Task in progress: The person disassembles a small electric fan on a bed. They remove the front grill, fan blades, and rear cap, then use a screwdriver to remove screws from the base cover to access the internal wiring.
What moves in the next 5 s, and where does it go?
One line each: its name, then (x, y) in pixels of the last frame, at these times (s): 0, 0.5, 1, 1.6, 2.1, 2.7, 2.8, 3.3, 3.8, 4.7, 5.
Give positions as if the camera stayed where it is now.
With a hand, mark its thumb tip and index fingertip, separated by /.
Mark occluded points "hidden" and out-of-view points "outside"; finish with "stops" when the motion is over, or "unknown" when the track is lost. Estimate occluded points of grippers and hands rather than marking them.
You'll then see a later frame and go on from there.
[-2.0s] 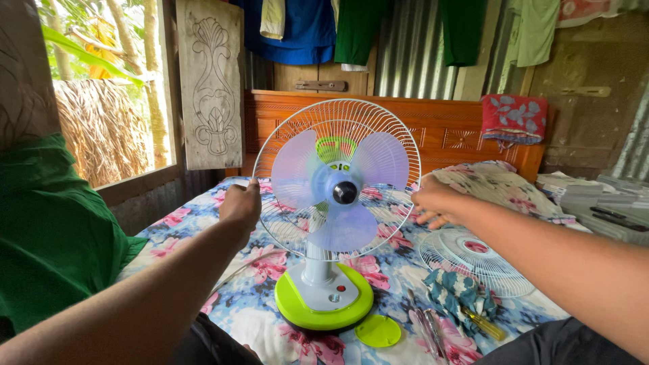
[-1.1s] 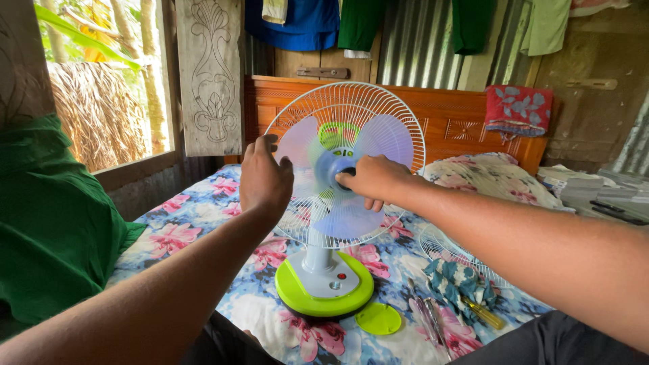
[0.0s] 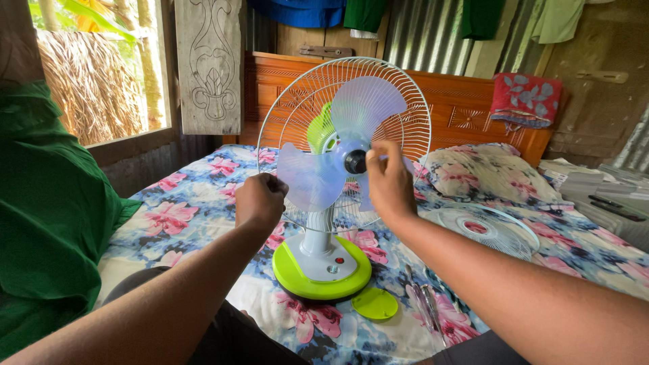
translucent blue fan blade: (346, 158) (351, 160) (349, 159) (351, 153) (353, 154) (354, 154) (353, 154) (354, 150) (361, 151) (357, 155) (356, 153)
black blade cap: (356, 161) (360, 165) (359, 165) (359, 162) (360, 163) (363, 165) (363, 167) (363, 165) (366, 167) stops
left hand: (284, 187)/(282, 191) (289, 189)/(285, 193) (295, 199)/(290, 203) (362, 182)/(343, 163) (366, 184)/(345, 157) (367, 184)/(351, 161) (368, 181)/(353, 161) (359, 167)/(346, 157) (355, 162)/(352, 147) (356, 179)/(356, 165) (357, 178)/(356, 167)
right hand: (371, 152)/(378, 149) (368, 188)/(373, 195) (365, 194)/(375, 170) (368, 189)/(376, 157) (372, 198)/(380, 167) (369, 183)/(380, 158) (363, 180)/(373, 160) (370, 169)/(382, 163) (361, 175)/(379, 166) (379, 167)/(374, 185) (363, 173)/(377, 162)

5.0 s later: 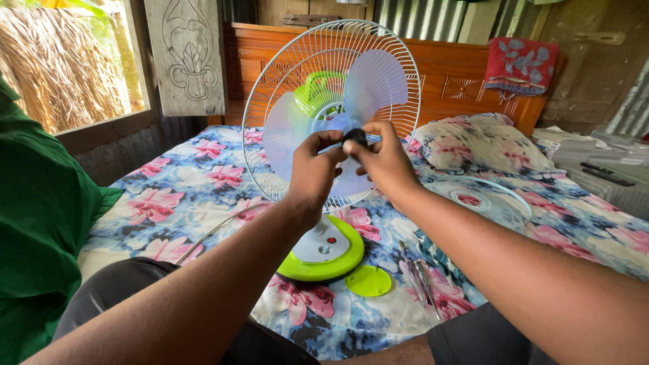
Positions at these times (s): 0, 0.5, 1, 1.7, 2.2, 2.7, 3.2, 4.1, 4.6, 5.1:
translucent blue fan blade: (341, 124) (337, 127) (341, 139) (341, 139) (344, 130) (338, 137) (341, 139) (461, 186) (460, 230) (461, 197)
black blade cap: (355, 139) (355, 146) (380, 181) (430, 267) stops
left hand: (342, 152)/(341, 140) (340, 159)/(343, 143) (368, 189)/(374, 184) (335, 182)/(330, 170) (324, 146)/(321, 141) (334, 162)/(324, 149) (338, 153)/(317, 122) (388, 207)/(400, 202) (367, 211)/(374, 210) (367, 222)/(374, 221)
right hand: (349, 146)/(364, 134) (365, 139)/(347, 162) (390, 180)/(386, 186) (422, 212)/(422, 205) (353, 144)/(368, 138) (347, 151)/(347, 139) (348, 149)/(354, 137) (472, 192)/(470, 193) (467, 229)/(481, 234) (492, 201)/(490, 201)

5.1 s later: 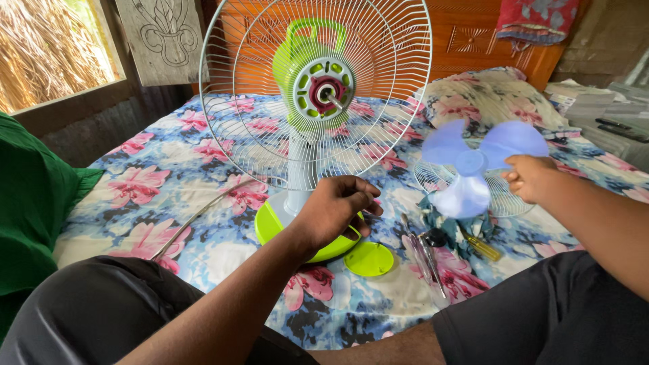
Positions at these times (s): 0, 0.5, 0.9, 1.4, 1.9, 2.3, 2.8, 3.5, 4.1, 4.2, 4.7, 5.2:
translucent blue fan blade: (472, 162) (444, 208) stops
maroon lock nut: (326, 92) (326, 92) (326, 92) (310, 94) (305, 94) (289, 100) (304, 98) (301, 101) (297, 103) (294, 102) (303, 98) (308, 101)
left hand: (367, 199)/(375, 197) (345, 176)/(351, 171) (248, 120)/(236, 102) (235, 136)/(227, 109) (237, 146)/(232, 117) (240, 150)/(233, 103) (247, 149)/(237, 104) (246, 152)/(234, 104) (245, 154)/(237, 106) (246, 153)/(237, 106) (250, 152)/(237, 103) (254, 153)/(241, 103)
right hand: (504, 165)/(501, 165) (421, 175)/(417, 178) (358, 91)/(355, 100) (328, 65)/(329, 103) (321, 71)/(319, 92) (310, 112)/(323, 71) (314, 91)/(324, 91) (317, 85)/(320, 92) (311, 90)/(325, 97) (317, 111)/(333, 81) (340, 70)/(342, 91) (334, 81)/(346, 92)

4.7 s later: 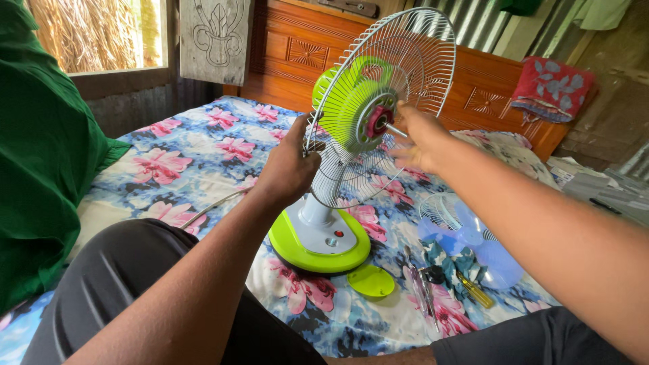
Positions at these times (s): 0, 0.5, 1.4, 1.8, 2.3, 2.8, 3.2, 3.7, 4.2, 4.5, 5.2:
white wire rear grille: (377, 116) (382, 118) (379, 121) (378, 120) (387, 132) (427, 134) (483, 110) (523, 153) (473, 195) (452, 189) (452, 189)
maroon lock nut: (379, 122) (384, 125) (381, 123) (381, 124) (405, 140) (455, 257) (474, 237) (515, 213) (485, 232) (464, 244) hidden
left hand: (314, 158)/(311, 115) (318, 159)/(315, 115) (317, 163)/(314, 118) (314, 163)/(311, 121) (323, 166)/(323, 127) (345, 151)/(346, 122) (447, 110)/(419, 82) (379, 207)/(375, 191) (369, 225)/(365, 214) (370, 229)/(362, 216) (336, 220)/(324, 212)
right hand: (397, 106)/(392, 124) (392, 114)/(396, 126) (371, 128)/(393, 110) (372, 126)/(392, 111) (409, 123)/(404, 130) (445, 222)/(438, 245) (464, 212)/(459, 218) (517, 199)/(507, 199) (488, 215)/(474, 228) (463, 237)/(456, 242) (431, 238)/(428, 240)

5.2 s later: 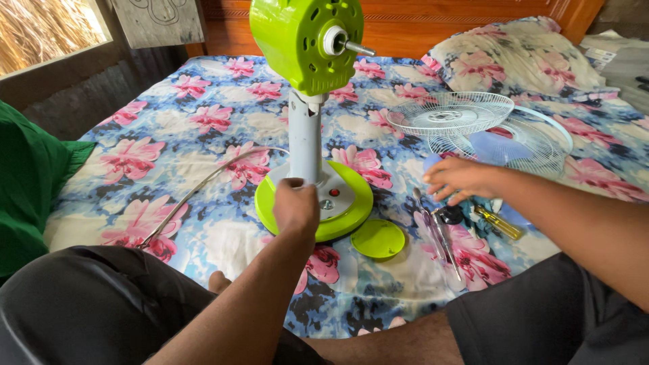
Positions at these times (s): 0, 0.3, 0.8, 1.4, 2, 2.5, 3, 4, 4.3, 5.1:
green and grey fan body: (305, 134) (305, 134) (305, 134) (305, 134) (299, 134) (305, 138) (296, 116) (281, 135) (267, 127) (274, 142)
lime green plastic disc: (378, 238) (378, 238) (400, 253) (462, 163) (444, 171) stops
left hand: (308, 188)/(295, 181) (280, 196)/(254, 214) (295, 204)/(264, 220) (292, 203)/(262, 218) (314, 152)/(283, 142) (321, 166)/(296, 157) (320, 141)/(311, 129) (305, 129)/(315, 132) (274, 113)/(325, 118) (290, 133)/(327, 148)
right hand: (427, 179)/(425, 181) (389, 208)/(386, 202) (407, 241)/(402, 236) (471, 171)/(465, 175) (379, 219)/(377, 218) (363, 202)/(367, 218) (384, 153)/(366, 156) (334, 209)/(367, 163) (313, 245)/(340, 185) (325, 282)/(314, 240)

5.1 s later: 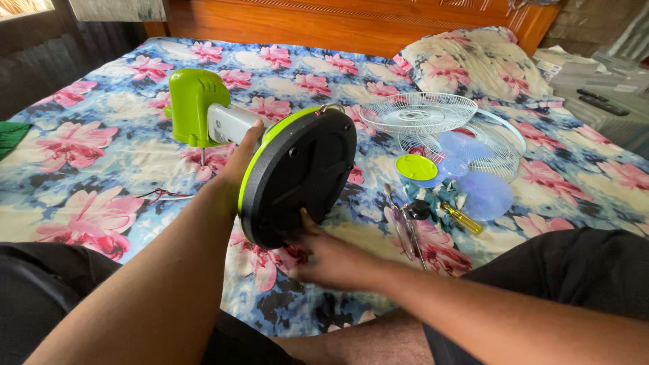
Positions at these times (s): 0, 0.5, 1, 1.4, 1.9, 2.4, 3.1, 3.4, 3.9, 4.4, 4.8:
green and grey fan body: (241, 127) (257, 127) (294, 122) (306, 124) (300, 123) (307, 145) (303, 153) (310, 159) (299, 157) stops
yellow-handled screwdriver: (454, 214) (454, 214) (459, 220) (470, 179) (478, 130) (434, 131) (422, 125) (424, 123) (416, 103) (411, 105) (412, 116)
left hand: (259, 120)/(299, 138) (277, 137)/(298, 142) (329, 158)/(312, 147) (342, 163)/(317, 146) (367, 120)/(339, 98) (309, 136)/(293, 110) (310, 143)/(295, 109) (319, 147)/(301, 118) (339, 105)/(339, 93) (334, 118)/(341, 105) (330, 119)/(338, 105)
right hand: (294, 275)/(284, 232) (454, 206)/(454, 206) (447, 226)/(452, 221) (467, 185)/(467, 189) (469, 133)/(460, 150) (422, 137)/(424, 143) (434, 138)/(425, 126) (443, 115)/(438, 133) (437, 80)/(427, 89) (435, 127)/(424, 102) (434, 130)/(423, 114)

